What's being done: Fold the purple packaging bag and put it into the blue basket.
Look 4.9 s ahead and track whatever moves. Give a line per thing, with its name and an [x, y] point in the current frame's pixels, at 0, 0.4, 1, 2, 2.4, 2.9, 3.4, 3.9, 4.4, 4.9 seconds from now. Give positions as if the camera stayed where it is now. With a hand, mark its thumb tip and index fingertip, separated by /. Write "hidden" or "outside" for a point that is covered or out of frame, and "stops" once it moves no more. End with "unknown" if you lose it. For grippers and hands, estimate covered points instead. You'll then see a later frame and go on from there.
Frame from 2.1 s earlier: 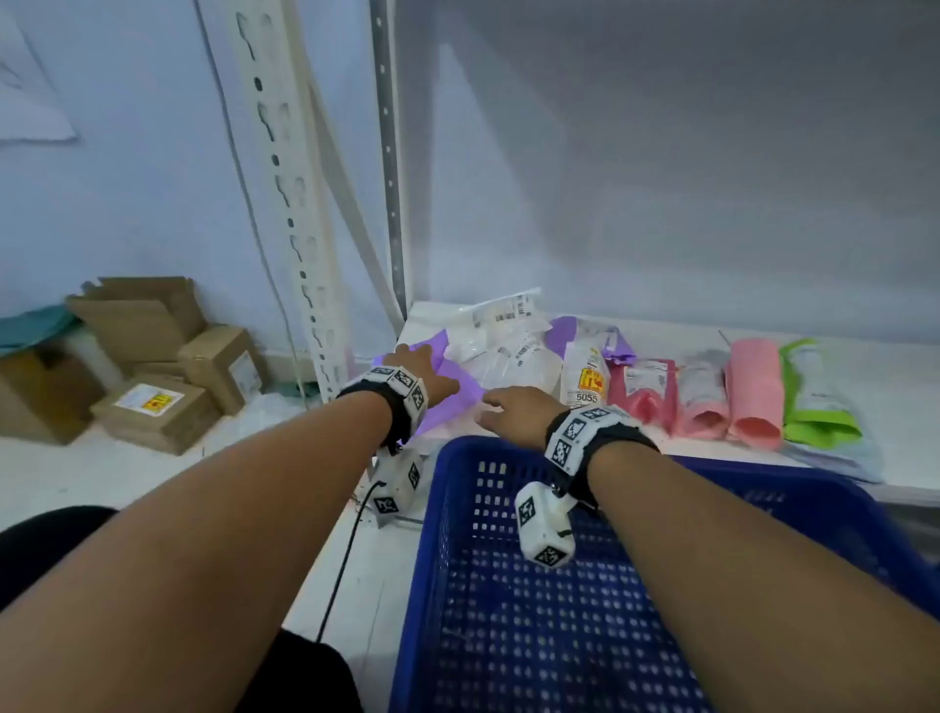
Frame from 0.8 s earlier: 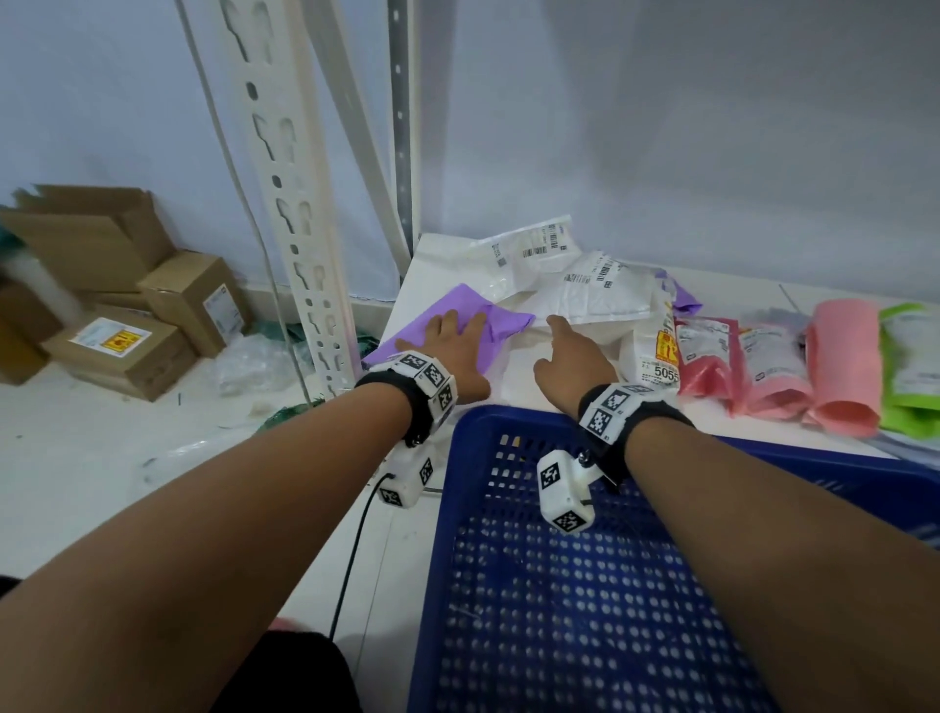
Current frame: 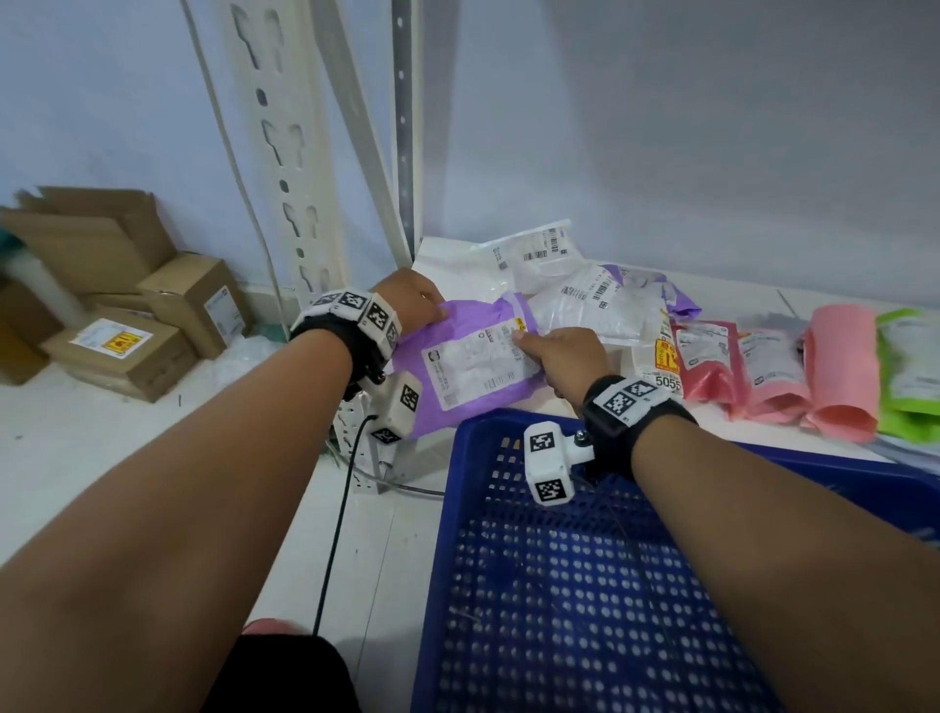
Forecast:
purple packaging bag with white label: [467, 363] [478, 369] [453, 349] [450, 357] stops
left hand: [442, 311]/[437, 314] [444, 315]/[444, 297] [452, 380]/[453, 326] [442, 340]/[442, 317] [445, 344]/[443, 319] [445, 346]/[443, 322] [444, 348]/[441, 324] [444, 351]/[443, 331] [443, 351]/[444, 327] [442, 348]/[433, 324]
right hand: [515, 330]/[540, 358] [508, 353]/[524, 376] [420, 339]/[439, 327] [452, 342]/[458, 321] [454, 346]/[460, 323] [454, 349]/[461, 326] [455, 348]/[461, 326] [454, 351]/[463, 331] [454, 342]/[464, 326] [452, 340]/[467, 323]

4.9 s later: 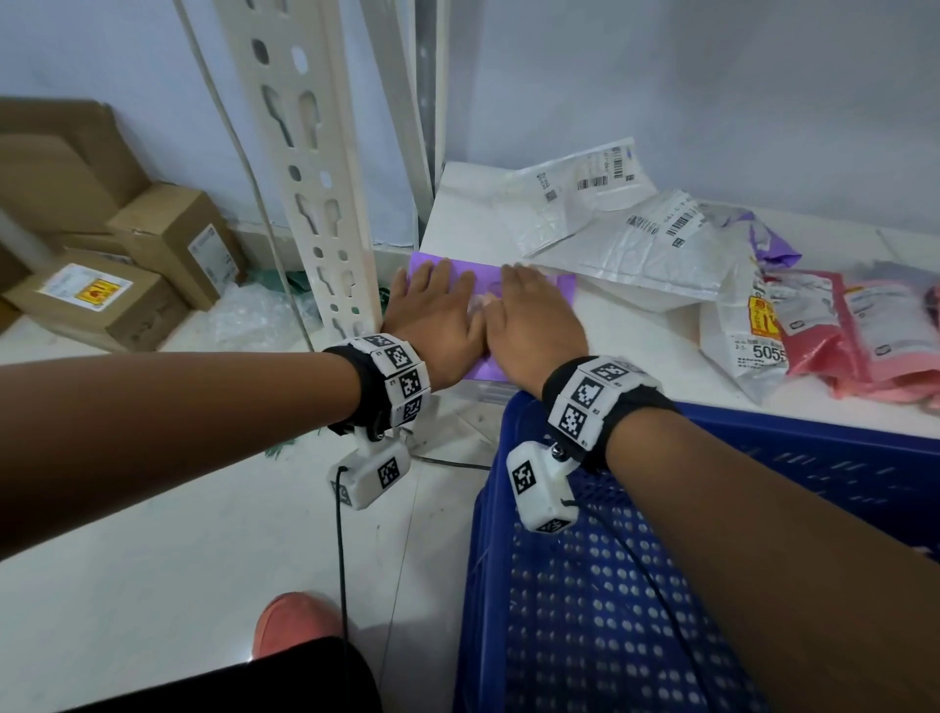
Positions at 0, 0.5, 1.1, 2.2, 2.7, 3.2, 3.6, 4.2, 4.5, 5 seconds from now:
left hand: [482, 306]/[468, 274] [484, 319]/[491, 316] [494, 304]/[485, 277] [493, 306]/[465, 269] [506, 322]/[505, 293] [504, 320]/[501, 289] [498, 314]/[502, 287] [497, 310]/[496, 275] stops
right hand: [494, 296]/[508, 272] [515, 313]/[527, 286] [533, 309]/[545, 282] [536, 308]/[554, 279] [526, 308]/[535, 281] [530, 310]/[534, 277] [524, 309]/[521, 279] [536, 306]/[542, 281] [517, 313]/[515, 284] [531, 308]/[542, 280]

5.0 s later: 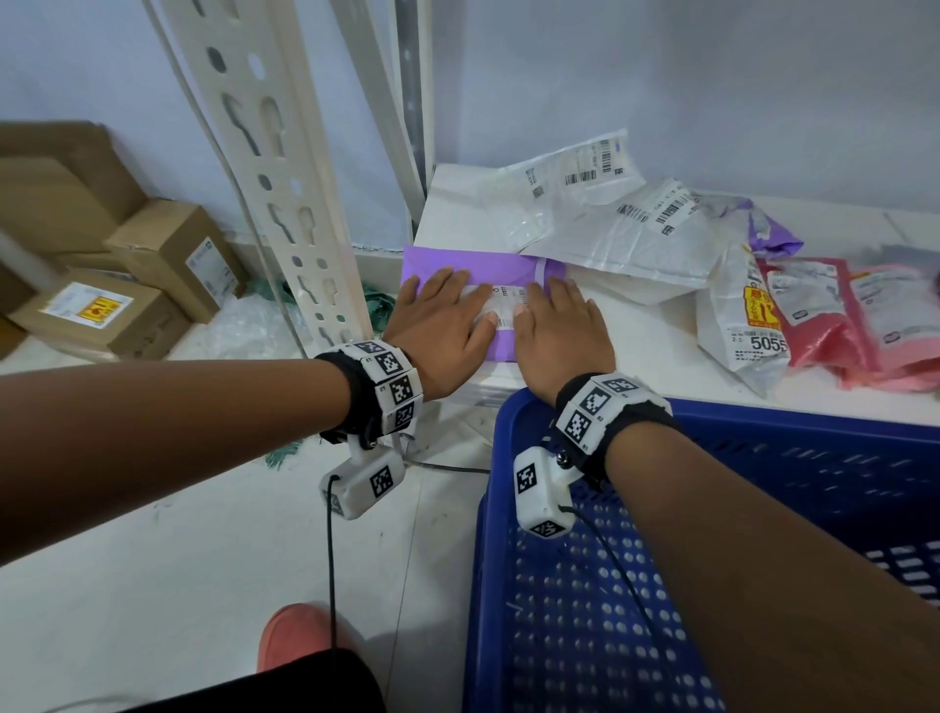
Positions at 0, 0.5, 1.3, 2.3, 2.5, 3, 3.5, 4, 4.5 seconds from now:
purple packaging bag with white label: [485, 301] [484, 305] [506, 372] [841, 537] [785, 539] [672, 539] [591, 546] [562, 550] [587, 561]
left hand: [488, 313]/[485, 283] [451, 285]/[419, 258] [459, 346]/[416, 259] [684, 469]/[660, 445] [679, 499]/[653, 494] [623, 534]/[592, 538] [578, 617]/[554, 580] [535, 552]/[504, 522] [594, 502]/[583, 512]
right hand: [523, 308]/[534, 279] [558, 310]/[573, 306] [614, 324]/[597, 325] [791, 474]/[737, 447] [774, 510]/[737, 485] [692, 547]/[676, 537] [616, 553]/[649, 565] [590, 546]/[610, 560] [597, 532]/[598, 534]

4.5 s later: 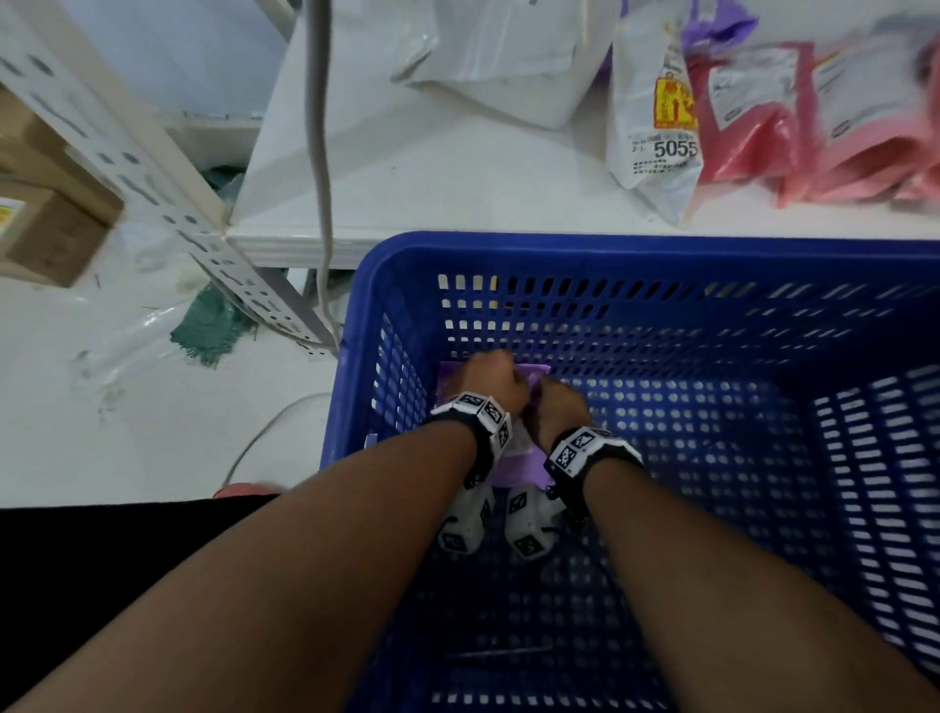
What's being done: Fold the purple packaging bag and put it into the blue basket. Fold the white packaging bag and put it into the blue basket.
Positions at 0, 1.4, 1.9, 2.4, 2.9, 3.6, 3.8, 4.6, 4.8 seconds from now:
left hand: [518, 371]/[507, 381] outside outside outside outside unknown
right hand: [526, 400]/[529, 404] [504, 94]/[513, 124] [521, 93]/[516, 117] [557, 82]/[551, 108] [520, 50]/[520, 53] unknown

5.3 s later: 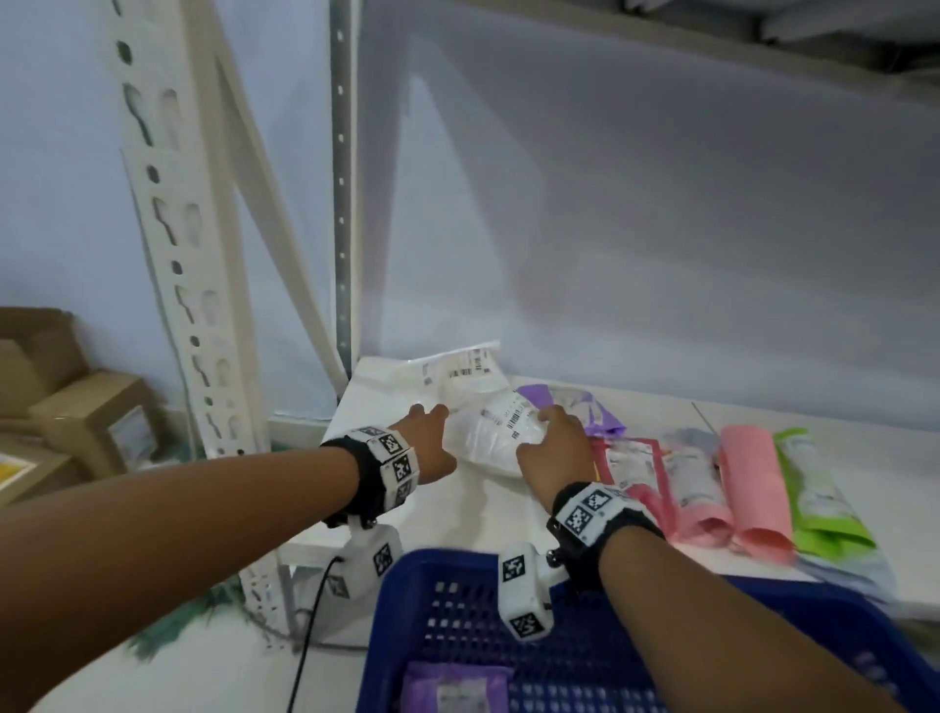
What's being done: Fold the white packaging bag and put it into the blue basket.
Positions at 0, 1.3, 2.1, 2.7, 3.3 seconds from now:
white padded packaging bag: [493, 432] [423, 480] stops
left hand: [448, 459]/[445, 414] [411, 431]/[400, 393] [409, 440]/[409, 404] [406, 448]/[400, 410] [402, 449]/[398, 411]
right hand: [529, 449]/[535, 417] [480, 485]/[466, 456] [443, 424]/[454, 422] [450, 430]/[461, 429] [471, 427]/[471, 424]

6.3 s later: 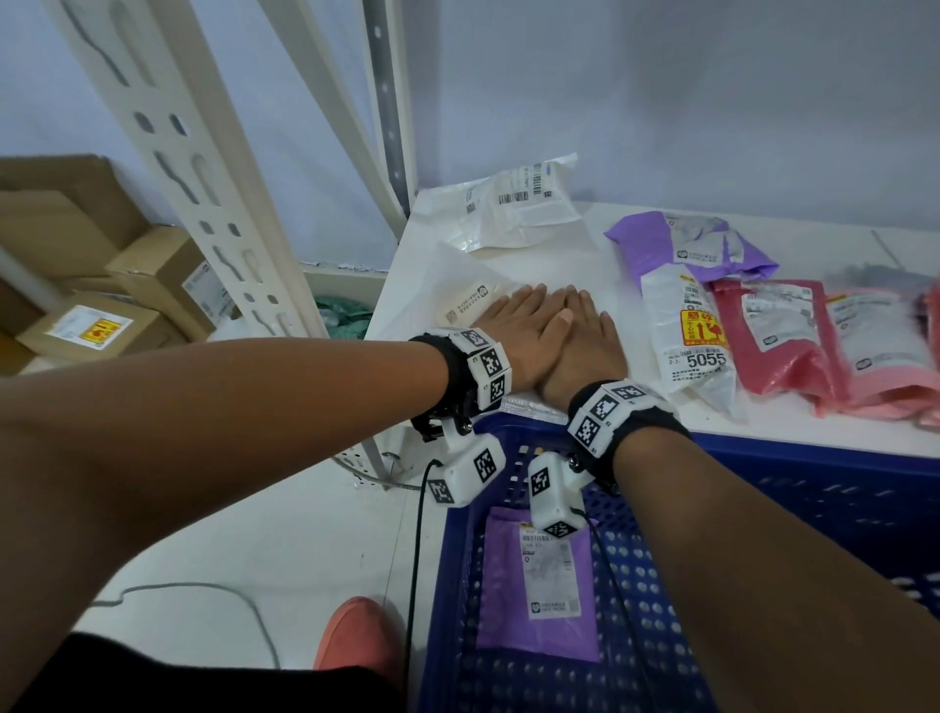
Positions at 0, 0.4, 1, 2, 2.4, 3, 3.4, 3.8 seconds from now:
white padded packaging bag: [499, 326] [516, 326] [503, 338] [498, 341] [500, 342] [500, 336] [482, 338] [489, 336]
left hand: [561, 315]/[558, 288] [538, 314]/[527, 284] [476, 306]/[469, 272] [473, 313]/[468, 277] [471, 314]/[468, 279] [475, 317]/[467, 277] [469, 317]/[463, 278] [479, 327]/[487, 286]

